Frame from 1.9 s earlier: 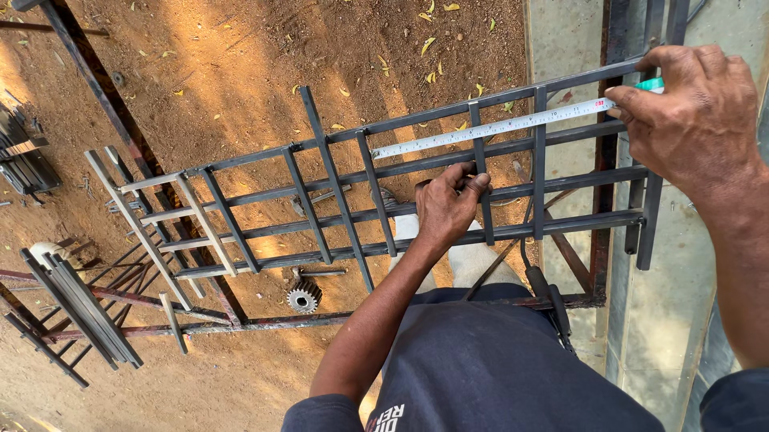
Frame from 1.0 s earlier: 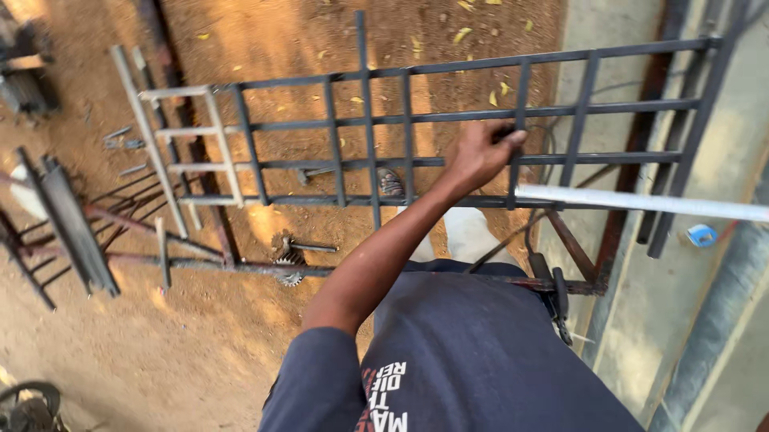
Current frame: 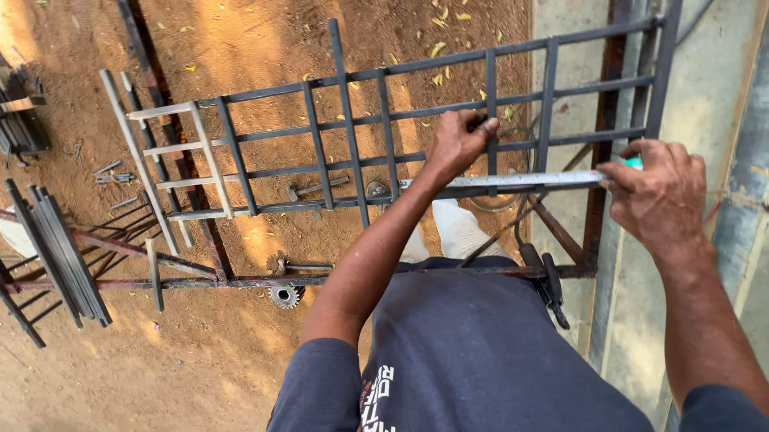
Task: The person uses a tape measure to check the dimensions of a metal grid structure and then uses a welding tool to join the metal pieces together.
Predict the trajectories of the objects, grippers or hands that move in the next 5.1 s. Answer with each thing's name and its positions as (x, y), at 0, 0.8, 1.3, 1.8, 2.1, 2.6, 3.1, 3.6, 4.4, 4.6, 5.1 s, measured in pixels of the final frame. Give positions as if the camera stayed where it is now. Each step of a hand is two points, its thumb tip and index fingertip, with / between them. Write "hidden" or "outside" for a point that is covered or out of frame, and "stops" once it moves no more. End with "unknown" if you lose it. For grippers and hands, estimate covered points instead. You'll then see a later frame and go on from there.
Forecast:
white and teal tape measure: (632, 167) (626, 162) (623, 166) (618, 168) (616, 170) (620, 175) (437, 188) (383, 118) (377, 104) stops
short dark square metal bar: (547, 114) (547, 114) (547, 114) (547, 114) (547, 114) (547, 114) (547, 114) (555, 118) (550, 136) (552, 132) (536, 130)
short dark square metal bar: (491, 122) (482, 122) (480, 127) (476, 129) (475, 132) (531, 129) stops
left hand: (495, 122)/(492, 125) (485, 122)/(485, 123) (483, 127)/(483, 128) (479, 129)/(478, 130) (477, 133)/(475, 133) (456, 191)/(409, 151) (454, 188)/(445, 165) (407, 118)/(393, 115) (393, 105)/(383, 99) stops
right hand: (608, 179)/(605, 175) (606, 174)/(597, 169) (601, 178)/(595, 173) (601, 180)/(592, 176) (602, 182)/(590, 178) (585, 174)/(595, 158) (485, 163)/(481, 165) (541, 131)/(561, 126) (536, 151)/(548, 147) (538, 153)/(550, 150) (524, 153)/(535, 148)

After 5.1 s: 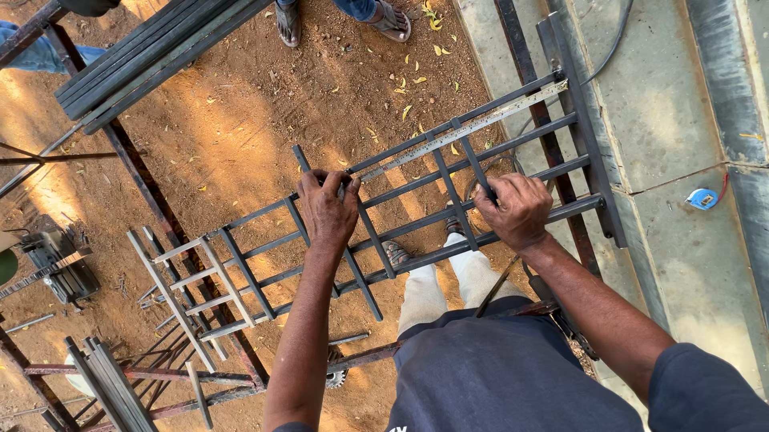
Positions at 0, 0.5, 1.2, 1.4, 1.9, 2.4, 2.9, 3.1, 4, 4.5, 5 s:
white and teal tape measure: (341, 190) (339, 191) (332, 195) (333, 195) (335, 195) (334, 195) (333, 194) (337, 212) (369, 252) stops
left hand: (359, 182)/(348, 183) (355, 185)/(346, 184) (349, 187)/(339, 188) (349, 188)/(338, 188) (351, 187)/(341, 187) (352, 188)/(341, 189) (349, 186)/(340, 185) (356, 204)/(345, 203) (385, 247)/(375, 246) stops
right hand: (482, 189)/(489, 182) (482, 189)/(490, 185) (476, 193)/(485, 190) (475, 194)/(484, 190) (478, 192)/(487, 191) (477, 193)/(486, 191) (476, 190)/(485, 187) (498, 212)/(513, 193) (500, 232)/(515, 219) (498, 232)/(509, 226) (497, 234)/(505, 229)

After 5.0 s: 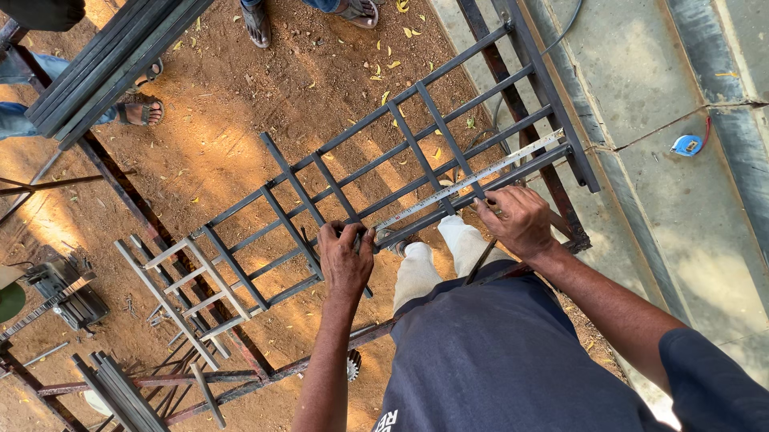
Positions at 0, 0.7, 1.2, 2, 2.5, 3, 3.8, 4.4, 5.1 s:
white and teal tape measure: (358, 241) (359, 241) (359, 242) (314, 192) (314, 183) (311, 186) (333, 242) (356, 251) (359, 255)
left hand: (372, 234)/(363, 233) (372, 233)/(363, 232) (373, 234)/(363, 233) (329, 183)/(320, 183) (330, 176)/(321, 177) (328, 179)/(319, 180) (349, 235)/(340, 235) (371, 244)/(361, 242) (375, 246)/(366, 245)
right hand: (479, 204)/(486, 197) (479, 205)/(486, 198) (479, 205)/(486, 199) (494, 182)/(504, 178) (494, 182)/(503, 180) (491, 183)/(500, 181) (483, 222)/(497, 209) (480, 219)/(492, 203) (478, 214)/(489, 209)

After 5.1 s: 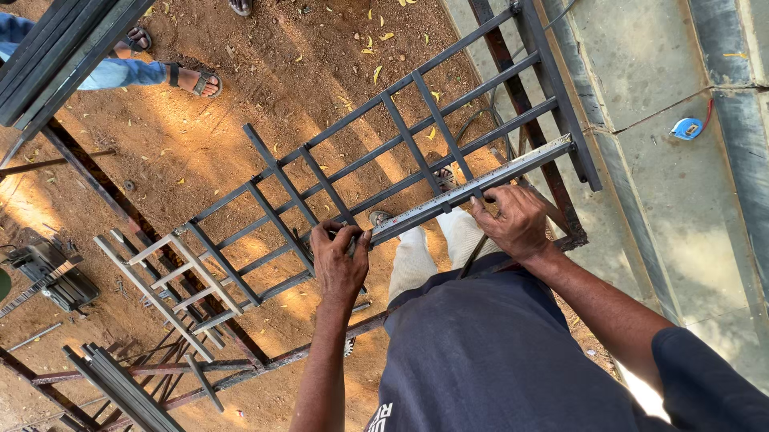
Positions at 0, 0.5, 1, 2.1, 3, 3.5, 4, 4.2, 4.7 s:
white and teal tape measure: (352, 245) (352, 244) (303, 189) (303, 171) (301, 171) (283, 197) (291, 205) stops
left hand: (369, 236)/(360, 235) (367, 234)/(358, 234) (322, 181)/(313, 181) (322, 162)/(314, 164) (319, 163)/(310, 163) (300, 180)/(292, 182) (308, 190)/(301, 191) stops
right hand: (475, 203)/(486, 199) (475, 204)/(486, 197) (483, 194)/(497, 190) (486, 186)/(500, 182) (485, 146)/(493, 141) (421, 97)/(430, 69) (428, 91)/(428, 76) stops

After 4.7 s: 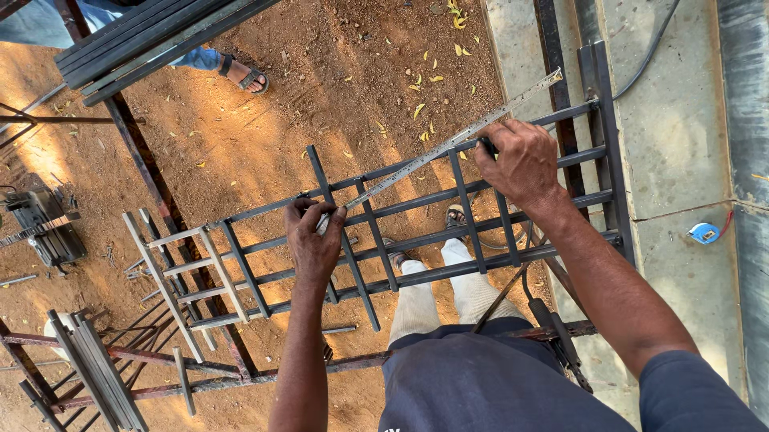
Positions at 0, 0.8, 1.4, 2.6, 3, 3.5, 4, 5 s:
white and teal tape measure: (323, 222) (323, 223) (324, 225) (350, 195) (349, 195) (371, 265) (380, 272) (311, 301)
left hand: (344, 212)/(335, 211) (344, 213)/(335, 211) (343, 217)/(335, 215) (362, 193)/(353, 191) (359, 191)/(352, 188) (378, 251)/(369, 247) (386, 251)/(378, 248) (353, 254)/(317, 240)
right hand: (481, 147)/(486, 136) (478, 147)/(485, 139) (506, 155)/(512, 145) (546, 153)/(542, 146) (547, 165)/(543, 155) (532, 227)/(524, 227) (542, 223)/(534, 222) (524, 233)/(525, 235)

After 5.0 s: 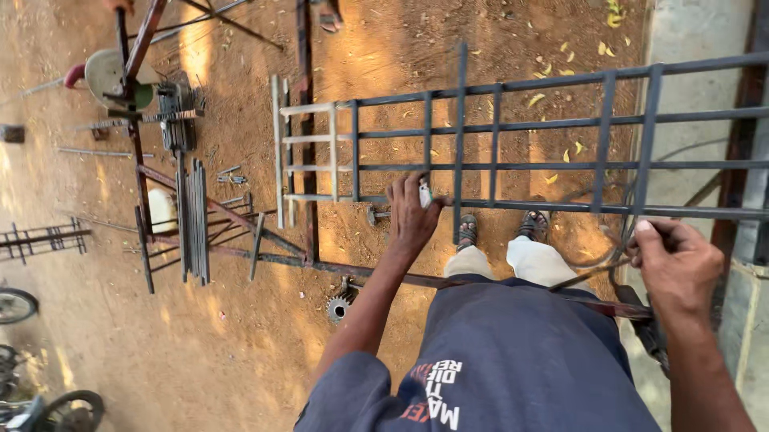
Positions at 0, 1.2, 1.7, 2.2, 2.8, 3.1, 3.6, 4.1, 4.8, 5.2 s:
white and teal tape measure: (424, 193) (338, 189) (350, 153) (342, 160) stops
black welding electrode holder: (643, 324) (643, 324) (643, 324) (643, 324) (672, 326) (661, 322) outside outside (739, 96) (727, 101)
left hand: (447, 198)/(422, 171) (392, 153)/(355, 144) (408, 129)/(372, 106) (362, 131)/(342, 112) (512, 136)/(506, 107) (578, 137)/(587, 95) (590, 152)/(607, 99) (609, 153)/(616, 117) (605, 158)/(602, 136) (606, 160)/(595, 143)
right hand: (641, 223)/(639, 228) (579, 281)/(593, 272) (564, 287)/(579, 277) (594, 299)/(606, 297) (693, 288)/(670, 285) (664, 288)/(662, 297) outside (658, 166)/(743, 119) (615, 160)/(704, 118) (608, 166)/(695, 122)

